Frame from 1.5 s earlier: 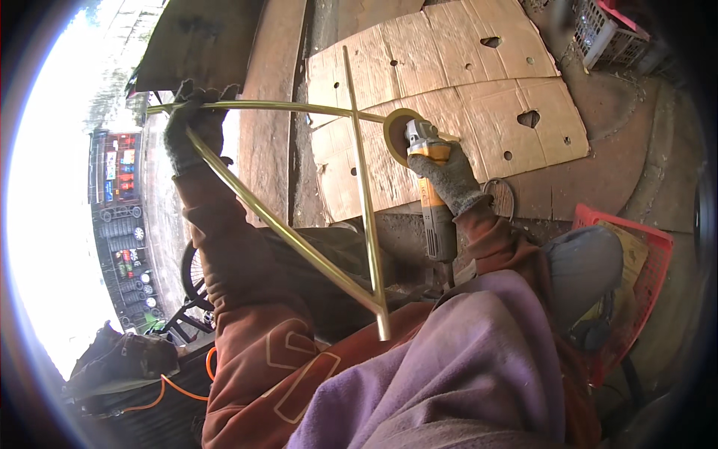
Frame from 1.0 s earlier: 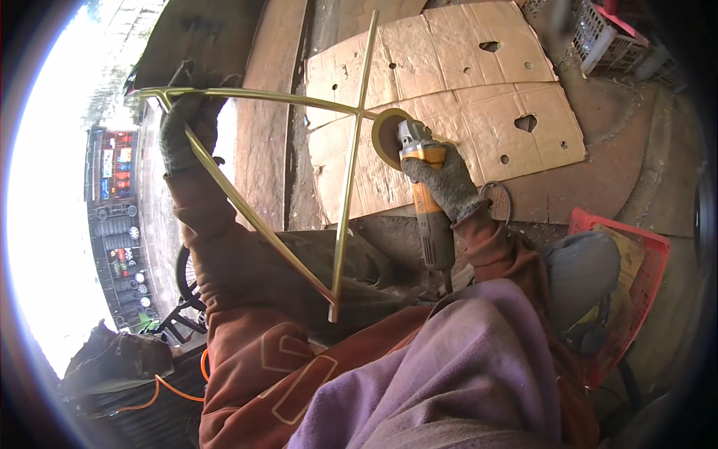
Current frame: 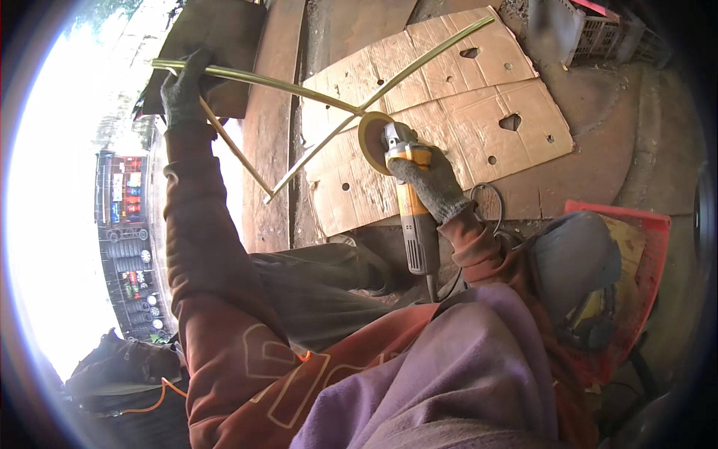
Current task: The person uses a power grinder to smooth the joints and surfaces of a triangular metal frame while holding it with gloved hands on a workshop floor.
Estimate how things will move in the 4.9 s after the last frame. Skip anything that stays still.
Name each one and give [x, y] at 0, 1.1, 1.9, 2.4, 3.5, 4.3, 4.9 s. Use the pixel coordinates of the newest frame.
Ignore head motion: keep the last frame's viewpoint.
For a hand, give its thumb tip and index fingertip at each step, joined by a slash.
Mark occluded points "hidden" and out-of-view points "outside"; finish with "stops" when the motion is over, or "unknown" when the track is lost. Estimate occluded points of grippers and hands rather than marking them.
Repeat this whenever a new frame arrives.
gold triangular metal tube frame: [359, 111] [347, 134] [348, 134] [344, 144] [344, 137] [349, 134] [331, 136]
yellow and grey angle grinder: [408, 191] [416, 203] [425, 201] [428, 208] [422, 205] [422, 202] [428, 149]
left hand: [205, 53]/[207, 54] [177, 92]/[189, 78] [176, 82]/[188, 76] [172, 113]/[185, 96] [204, 119]/[204, 106] [199, 115]/[194, 96] [206, 75]/[202, 57]
right hand: [393, 165]/[397, 153] [395, 180]/[402, 168] [406, 172]/[408, 163] [409, 179]/[412, 172] [401, 181]/[405, 172] [401, 180]/[407, 167] [431, 178]/[440, 134]

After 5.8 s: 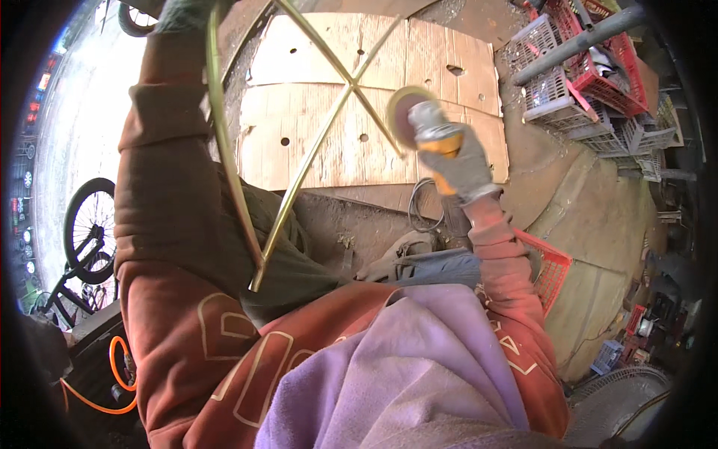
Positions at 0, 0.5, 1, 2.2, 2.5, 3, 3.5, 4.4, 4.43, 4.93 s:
gold triangular metal tube frame: [352, 83] [346, 82] hidden [461, 48] [533, 102] [536, 128] [515, 133] [577, 207] [576, 210] [572, 232]
yellow and grey angle grinder: [435, 140] [445, 149] [451, 158] [441, 161] stops
right hand: [421, 157]/[436, 132] [464, 132]/[450, 131] [439, 155]/[444, 156] [581, 118]/[529, 78] [638, 185]/[623, 149] [656, 242]/[636, 199] [624, 234]/[615, 212] [599, 226]/[577, 198] [595, 225]/[571, 197] [602, 233]/[563, 201]

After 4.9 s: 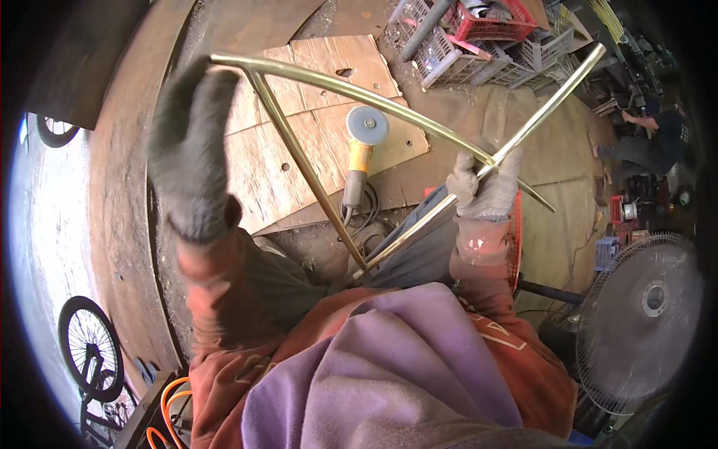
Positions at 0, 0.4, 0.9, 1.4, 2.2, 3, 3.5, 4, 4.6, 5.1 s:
gold triangular metal tube frame: [492, 163] [476, 155] [469, 163] [465, 157] [415, 84] [426, 81] [425, 82] [413, 77] [385, 99] [378, 99]
left hand: [211, 81]/[204, 59] [83, 307]/[54, 165] [232, 227]/[235, 199] [233, 197]/[238, 177] [169, 156]/[177, 144] [253, 75]/[264, 69] [253, 77]/[265, 70] [247, 78]/[260, 79] [224, 97]/[230, 97] [217, 99]/[225, 97]
right hand: [522, 150]/[472, 141] [504, 137]/[456, 137] [500, 136]/[453, 143] [491, 136]/[444, 136] [435, 57]/[380, 72] [457, 64]/[411, 67] [457, 64]/[414, 71] [452, 65]/[403, 65] [394, 81]/[360, 83] [384, 83]/[352, 85]

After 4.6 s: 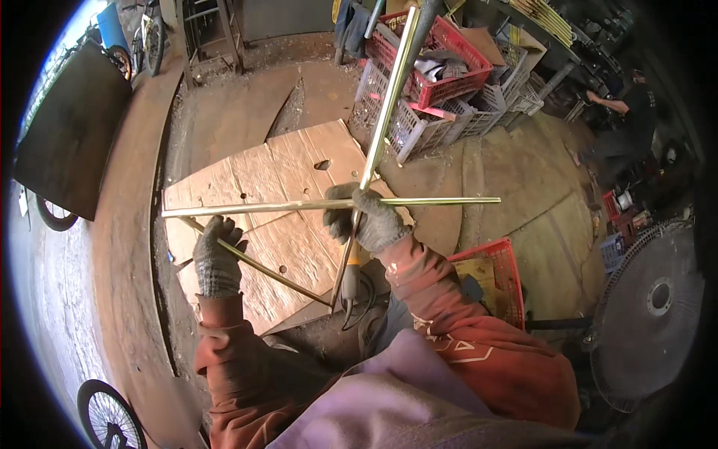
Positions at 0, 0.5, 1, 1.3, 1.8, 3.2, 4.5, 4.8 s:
gold triangular metal tube frame: [359, 203] [353, 203] [350, 206] [347, 203] [359, 198] [359, 199] [382, 186] [380, 187]
left hand: [215, 218]/[221, 216] [209, 219]/[216, 215] [210, 219]/[216, 219] [203, 219]/[210, 219] [191, 214]/[209, 209] [213, 207]/[226, 204] [254, 213]/[261, 211] [252, 215]/[259, 212]
right hand: [362, 190]/[332, 195] [354, 192]/[326, 197] [347, 194]/[322, 201] [341, 192]/[315, 196] [379, 170]/[326, 191] [363, 168]/[338, 183] [398, 158]/[363, 163] [395, 159]/[363, 163]

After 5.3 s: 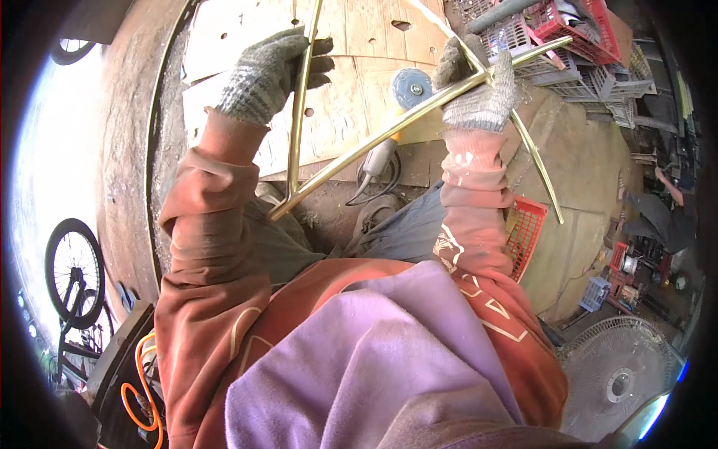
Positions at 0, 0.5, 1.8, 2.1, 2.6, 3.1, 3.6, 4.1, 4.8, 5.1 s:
gold triangular metal tube frame: [489, 74] [489, 76] [498, 78] [493, 77] [493, 80] [497, 78] [469, 68] [465, 51] [413, 23] [378, 7]
left hand: [317, 44]/[322, 39] [310, 37]/[321, 34] [296, 31]/[314, 24] [291, 19]/[317, 11] [320, 44]/[350, 30] [327, 47]/[339, 41] [326, 65]/[329, 78] [336, 68]/[340, 69] unknown
right hand: [509, 57]/[474, 43] [512, 58]/[478, 44] [513, 55]/[478, 41] [510, 59]/[481, 46] [514, 64]/[484, 46] [513, 60]/[491, 49] [486, 50]/[460, 42] [460, 41]/[442, 36] [366, 43]/[379, 27] [393, 53]/[384, 43]

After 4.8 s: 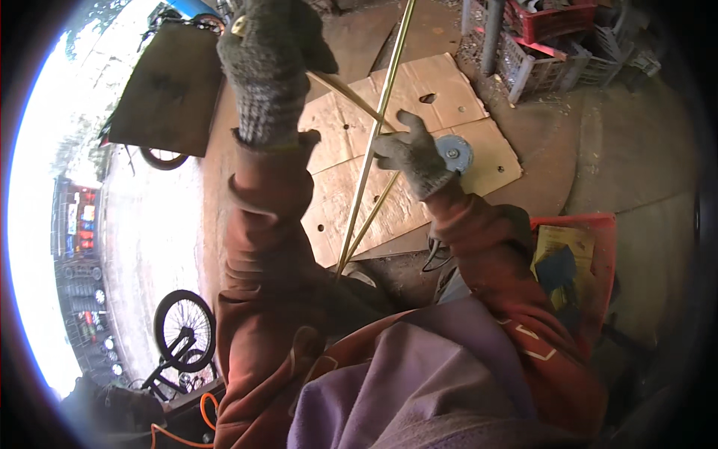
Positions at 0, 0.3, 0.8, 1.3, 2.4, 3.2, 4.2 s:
gold triangular metal tube frame: [378, 121] [359, 118] [316, 123] [355, 145] [368, 159] [385, 149] [375, 150]
left hand: outside [255, 34]/[279, 30] [336, 112]/[333, 124] [369, 150]/[361, 148] [377, 168]/[367, 162] [380, 163]/[374, 156] [380, 159]/[371, 155]
right hand: [376, 140]/[391, 119] [395, 141]/[396, 132] [401, 140]/[401, 132] [383, 172]/[389, 151] [378, 183]/[386, 177] [394, 196]/[400, 173] [395, 195]/[401, 171]

